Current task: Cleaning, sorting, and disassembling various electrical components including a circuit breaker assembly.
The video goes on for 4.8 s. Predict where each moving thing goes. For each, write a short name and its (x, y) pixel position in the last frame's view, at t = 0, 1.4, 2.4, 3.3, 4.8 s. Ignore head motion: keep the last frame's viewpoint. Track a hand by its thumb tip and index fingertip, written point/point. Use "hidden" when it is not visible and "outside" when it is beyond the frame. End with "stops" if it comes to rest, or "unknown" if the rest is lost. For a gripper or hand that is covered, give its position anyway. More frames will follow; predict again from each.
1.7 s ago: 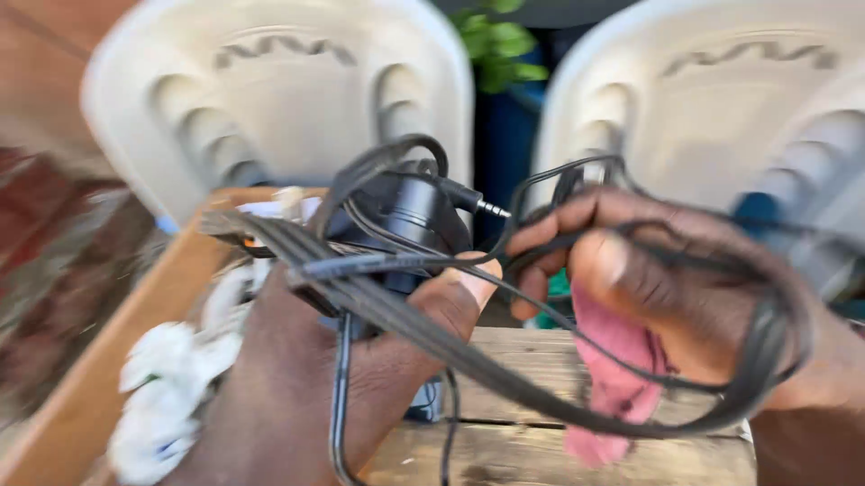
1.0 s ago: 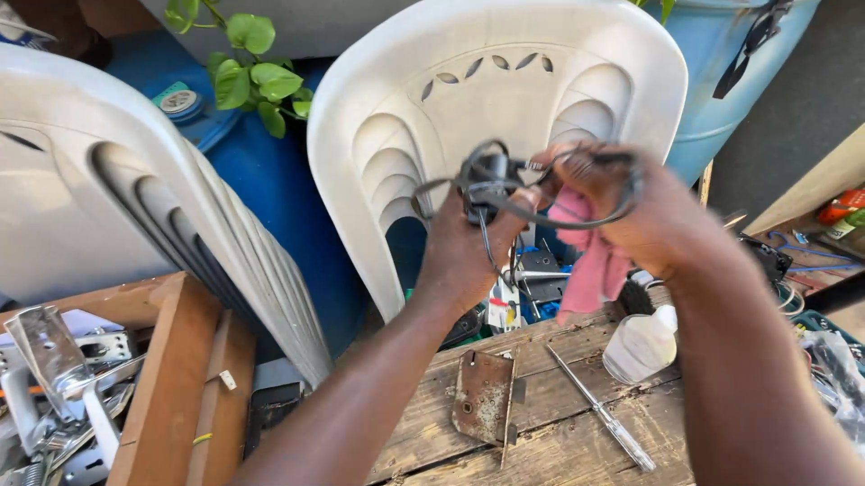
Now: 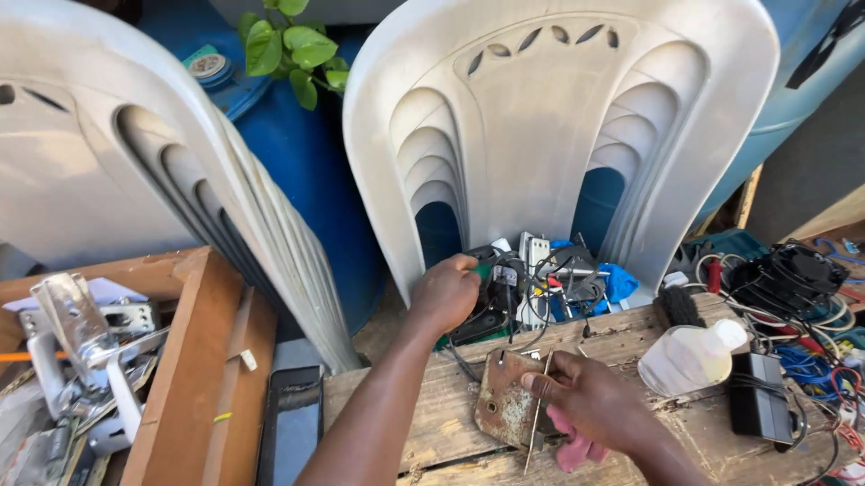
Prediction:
black power adapter with cable: (497, 290) (526, 306) (485, 306) stops
pink cloth: (574, 439) (600, 337) (379, 298) outside (108, 448)
rusty lock case: (514, 398) (567, 286) hidden hidden hidden
left hand: (477, 273)/(477, 260) (515, 318)/(511, 283) (278, 308)/(295, 295) outside outside
right hand: (524, 371)/(545, 394) (596, 269)/(585, 251) (310, 224)/(303, 214) outside (89, 338)/(68, 337)

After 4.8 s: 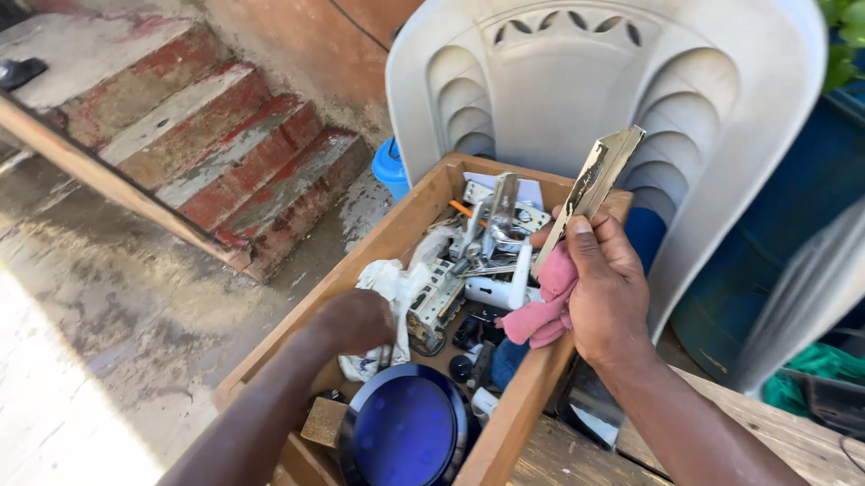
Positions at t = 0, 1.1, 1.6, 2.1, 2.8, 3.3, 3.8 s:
pink cloth: (543, 304) outside outside outside hidden hidden (825, 430)
silver plate with oval hole: (591, 192) outside outside outside outside (725, 394) (725, 347)
right hand: (578, 223)/(559, 215) outside outside outside outside (742, 435)/(738, 427) (753, 380)/(747, 383)

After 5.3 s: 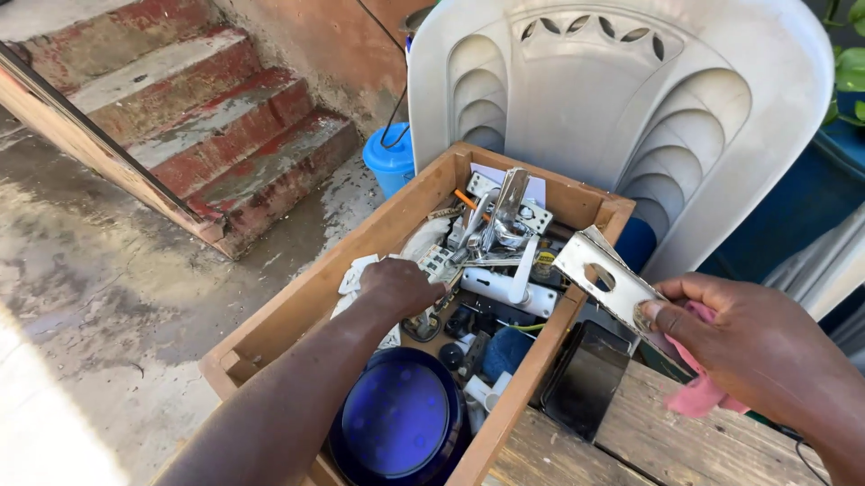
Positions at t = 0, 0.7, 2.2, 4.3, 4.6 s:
pink cloth: (703, 378) outside outside hidden hidden
silver plate with oval hole: (611, 283) (818, 376) outside hidden hidden
left hand: (451, 289)/(411, 299) (457, 289)/(432, 283) outside (446, 252)/(453, 248) (475, 271)/(470, 238)
right hand: (645, 302)/(650, 323) outside/(854, 445) outside unknown

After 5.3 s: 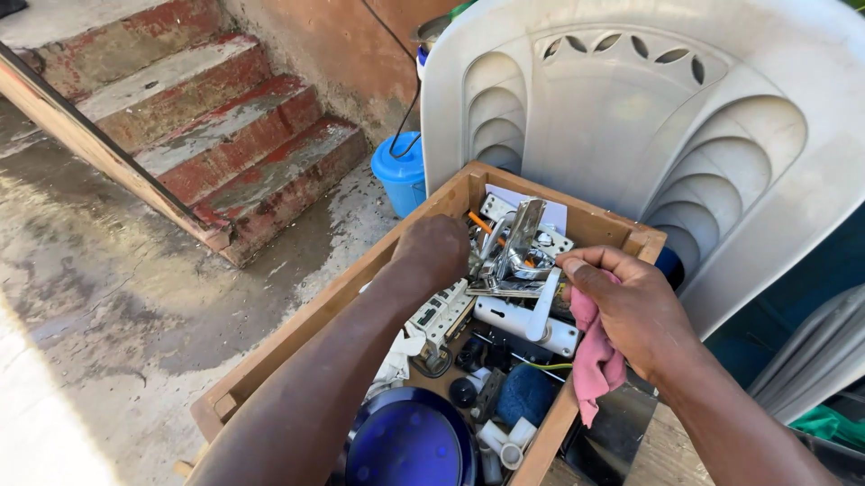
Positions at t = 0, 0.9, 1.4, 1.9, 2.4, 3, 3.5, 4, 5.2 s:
pink cloth: (595, 351) (600, 318) outside outside outside outside outside outside outside
small brass strike plate: hidden (595, 231) (827, 425) outside outside hidden hidden hidden hidden
left hand: (454, 248)/(452, 242) (562, 247)/(576, 215) (735, 452)/(743, 361) outside outside outside outside/(864, 462) (529, 241)/(485, 214) (526, 252)/(485, 235)
right hand: (574, 261)/(559, 258) (598, 217)/(587, 229) outside/(862, 432) outside outside outside outside (645, 415)/(633, 422) (639, 402)/(642, 363)

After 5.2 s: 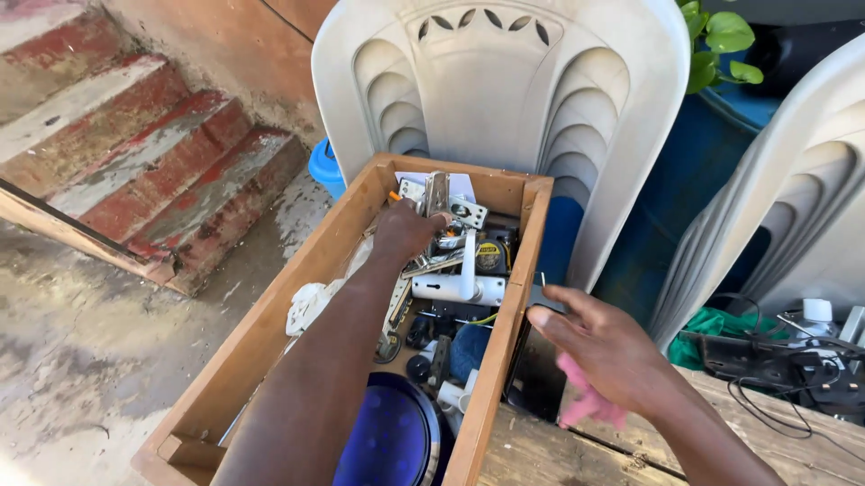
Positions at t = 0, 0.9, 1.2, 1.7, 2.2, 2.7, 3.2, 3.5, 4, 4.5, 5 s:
pink cloth: (588, 396) (590, 382) (637, 406) outside outside outside outside outside outside outside outside
chrome door handle with backplate and spindle: (439, 203) (449, 182) (576, 212) outside outside outside outside (810, 387) (810, 387) (722, 354) (730, 352)
left hand: (448, 216)/(412, 209) (438, 187)/(436, 183) (555, 209)/(538, 220) outside/(856, 373) outside outside (860, 389)/(850, 358) (793, 378)/(812, 327) (829, 385)/(773, 379) (686, 355)/(681, 347) (688, 332)/(695, 324)
right hand: (533, 314)/(544, 287) (558, 303)/(542, 289) (608, 329)/(601, 286) outside outside outside outside outside outside/(864, 460) (768, 408)/(774, 389) (791, 400)/(783, 394)

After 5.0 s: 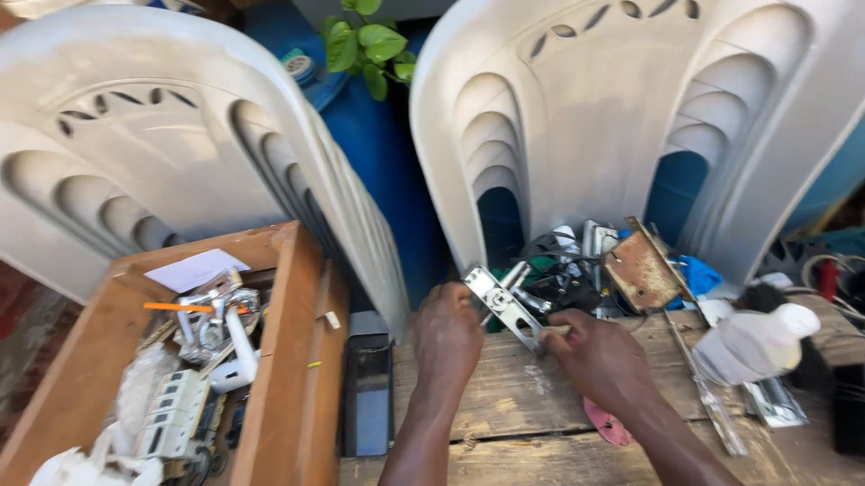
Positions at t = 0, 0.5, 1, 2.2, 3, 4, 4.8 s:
pink cloth: (607, 423) (516, 396) (502, 379) (258, 311) (260, 307) (200, 308) (258, 333)
chrome door handle with backplate and spindle: (506, 306) (478, 304) (452, 296) (452, 296) (452, 296) hidden hidden
tarnished metal door handle with backplate: (210, 317) (210, 317) (215, 292) (193, 294) (26, 338) outside outside
white door handle with backplate: (236, 364) (236, 364) (236, 364) (236, 364) (236, 364) (122, 343) (191, 374)
left hand: (464, 307)/(471, 296) (235, 169)/(196, 177) (220, 321)/(205, 283) (206, 310)/(177, 295) (66, 364)/(38, 346) (21, 363)/(6, 344) (2, 375)/outside
right hand: (546, 331)/(551, 324) (448, 342)/(450, 320) (460, 390)/(461, 364) (203, 258)/(198, 254) (204, 272)/(200, 263) (121, 269)/(157, 284) (174, 337)/(189, 347)

